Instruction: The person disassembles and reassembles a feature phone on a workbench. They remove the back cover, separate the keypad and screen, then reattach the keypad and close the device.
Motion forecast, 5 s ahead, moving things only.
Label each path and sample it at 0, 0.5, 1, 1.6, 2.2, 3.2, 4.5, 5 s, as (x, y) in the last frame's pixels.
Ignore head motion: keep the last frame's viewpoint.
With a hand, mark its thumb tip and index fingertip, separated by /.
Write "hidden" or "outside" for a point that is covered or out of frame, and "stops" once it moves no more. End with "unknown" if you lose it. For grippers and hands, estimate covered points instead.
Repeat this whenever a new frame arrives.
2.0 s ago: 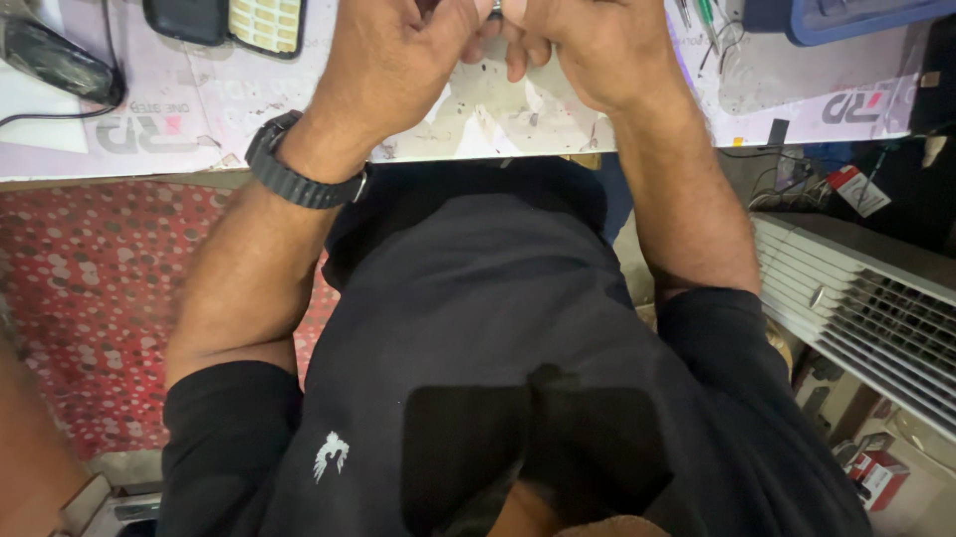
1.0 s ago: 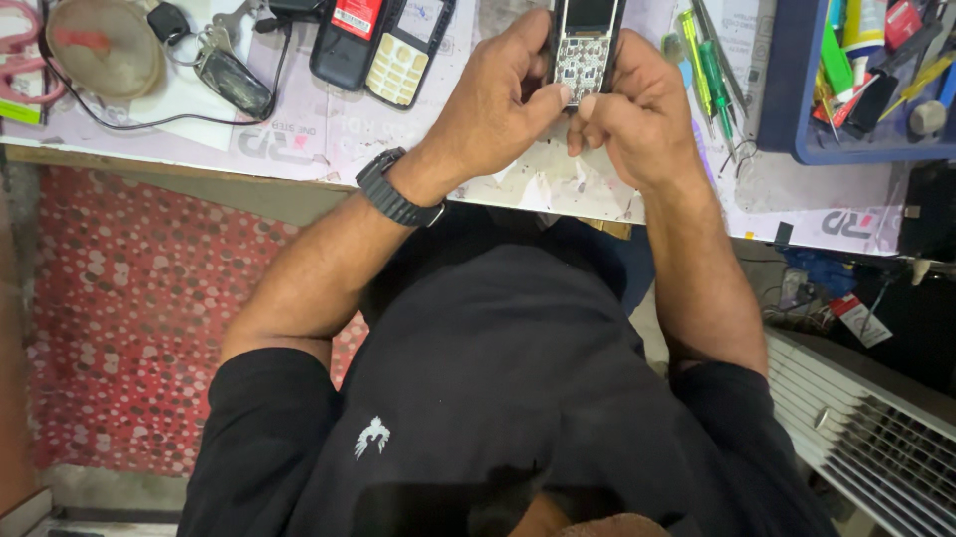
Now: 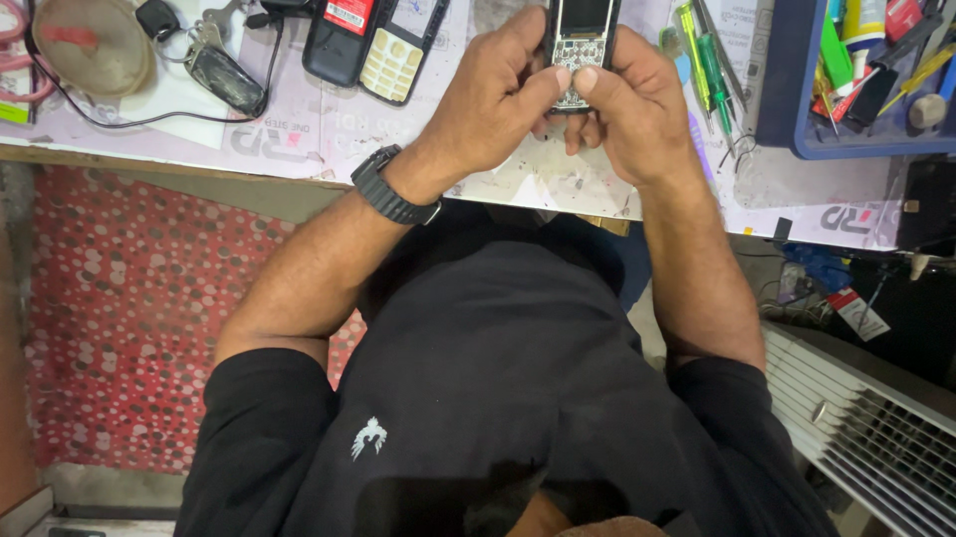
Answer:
feature phone body with exposed keypad board: (580, 40) (579, 64) (569, 96) (569, 104) (572, 100) (570, 105) stops
left hand: (563, 66)/(572, 51) (562, 70)/(553, 81) (557, 70)/(560, 95) (566, 72)/(564, 94) (560, 73)/(561, 97) (560, 72)/(561, 93) (553, 106)/(553, 99) (553, 80)/(556, 102)
right hand: (586, 73)/(569, 64) (589, 83)/(572, 73) (584, 89)/(576, 110) (584, 84)/(565, 89) (595, 80)/(573, 98) (583, 84)/(564, 95) (577, 97)/(567, 107) (580, 89)/(568, 103)

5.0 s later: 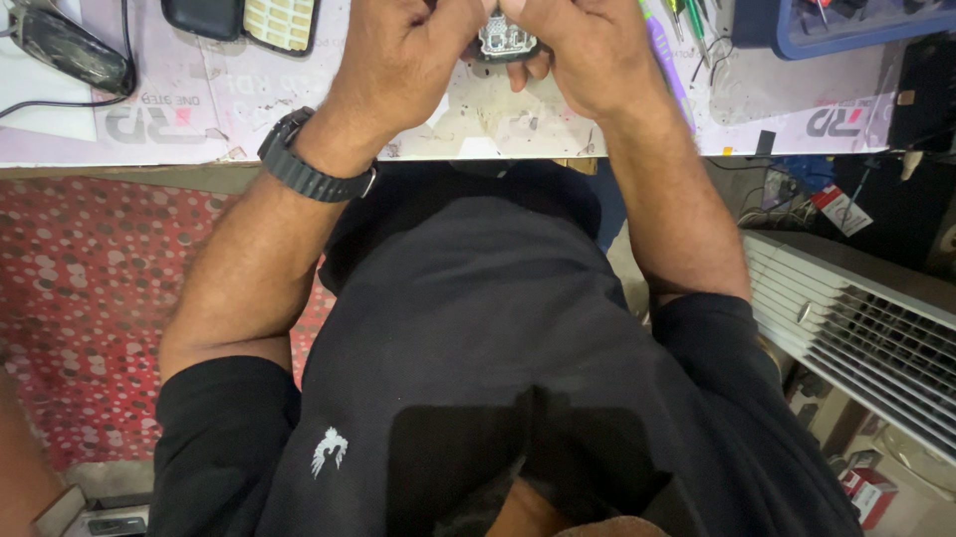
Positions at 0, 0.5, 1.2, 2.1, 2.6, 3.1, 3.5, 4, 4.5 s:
feature phone body with exposed keypad board: (506, 30) (504, 21) (504, 15) (521, 11) (515, 7) (508, 3) outside outside outside
right hand: (516, 3)/(505, 23) outside/(503, 4) (519, 30)/(512, 18) (528, 16)/(529, 22) (553, 5)/(571, 11) (513, 53)/(535, 30) outside/(631, 7) (551, 71)/outside (552, 41)/outside

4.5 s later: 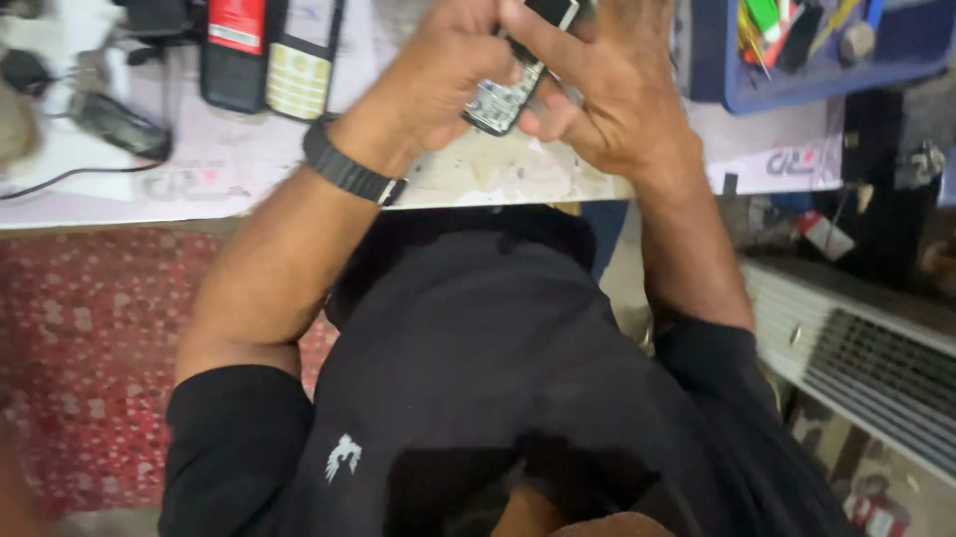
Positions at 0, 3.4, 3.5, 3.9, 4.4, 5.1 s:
feature phone body with exposed keypad board: (520, 63) (538, 69) stops
black phone front cover with cream keypad: (305, 51) (415, 58) (415, 53) (453, 60) (453, 66) (472, 59)
green and purple toothbrush: (620, 95) (620, 95) (628, 88) (663, 63) (556, 28) (588, 37)
left hand: (515, 69)/(560, 27) outside/(429, 27) outside/(430, 31) (454, 1)/(479, 38) (486, 77)/(527, 20) (508, 61)/(508, 43)

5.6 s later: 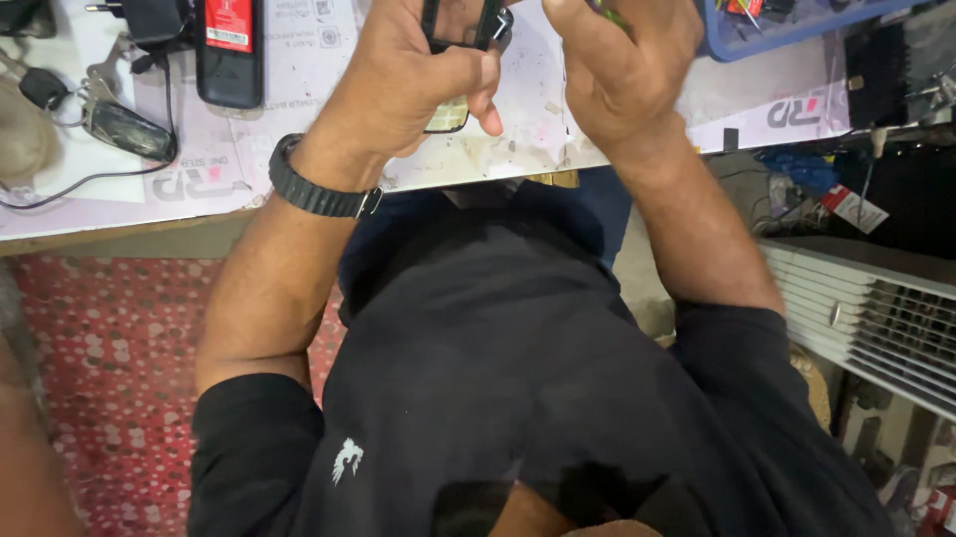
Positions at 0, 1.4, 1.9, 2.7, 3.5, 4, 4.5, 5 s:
feature phone body with exposed keypad board: (500, 27) (500, 27) (500, 27) (500, 27) (458, 40) (439, 40) (397, 28) (393, 16)
black phone front cover with cream keypad: (454, 52) (443, 46) (485, 29) (552, 1) (543, 18) (571, 19) (558, 12) (521, 17)
green and purple toothbrush: (606, 15) (515, 84) (626, 79) (675, 129) stops
left hand: (489, 66)/(490, 36) outside/(445, 7) unknown
right hand: (580, 15)/(556, 13) (553, 92)/(552, 75) (591, 93)/(615, 63) (565, 16)/outside (558, 24)/(552, 11) (587, 15)/outside outside (559, 12)/outside

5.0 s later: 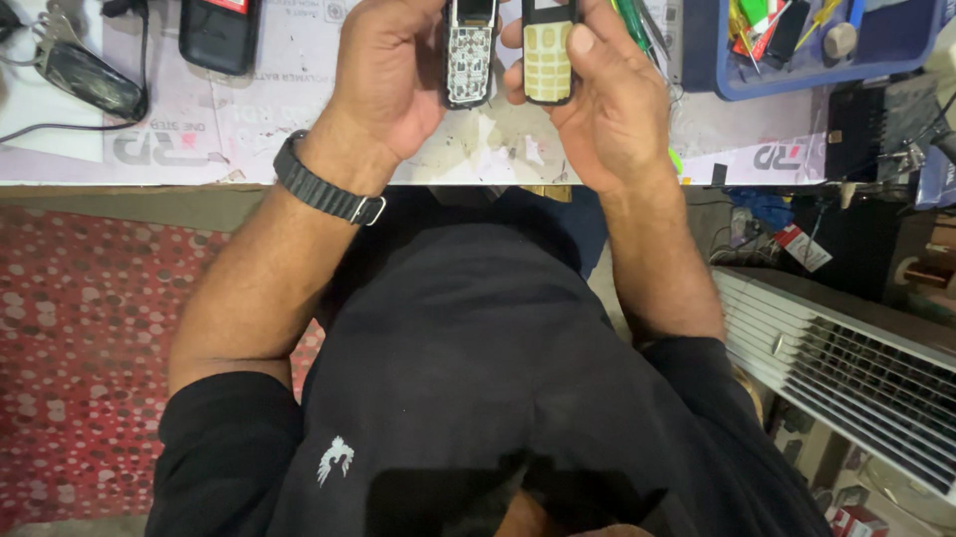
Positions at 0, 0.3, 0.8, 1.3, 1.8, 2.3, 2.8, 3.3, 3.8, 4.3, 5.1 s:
feature phone body with exposed keypad board: (471, 33) (484, 38) (484, 46) (505, 51) (533, 60) (523, 63) (526, 64) (550, 67) (577, 85) stops
black phone front cover with cream keypad: (548, 33) (536, 36) (505, 45) (516, 51) (525, 59) (520, 58) (525, 62) (547, 60) (544, 76) (557, 77) (557, 80)
left hand: outside/(460, 6) outside (474, 14)/(472, 21) (488, 25)/(478, 23) (499, 42)/(490, 34) (489, 29)/(489, 25) (507, 60)/(495, 42) (517, 72)/(507, 48) (507, 91)/(497, 74) (514, 94)/(507, 76) (517, 91)/(517, 73)
right hand: (588, 34)/outside (558, 45)/outside (503, 76)/(512, 9) (503, 86)/(520, 12) (523, 90)/(536, 13) (499, 113)/(523, 21) (563, 83)/(579, 31) (580, 77)/(588, 33) (537, 93)/(572, 58) (542, 91)/(574, 60) (540, 102)/(566, 65)

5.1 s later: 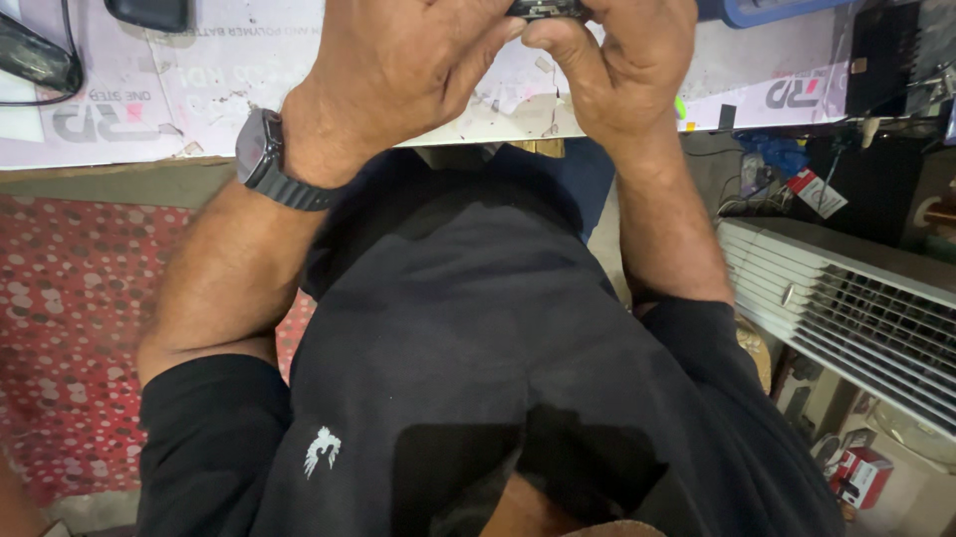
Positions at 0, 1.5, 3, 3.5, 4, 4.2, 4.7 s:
feature phone body with exposed keypad board: (545, 7) (544, 5) outside outside outside outside outside
black phone front cover with cream keypad: (545, 13) (544, 16) (548, 2) outside outside outside outside
right hand: (526, 42)/outside (586, 18)/outside outside outside (603, 16)/outside outside (499, 4)/outside

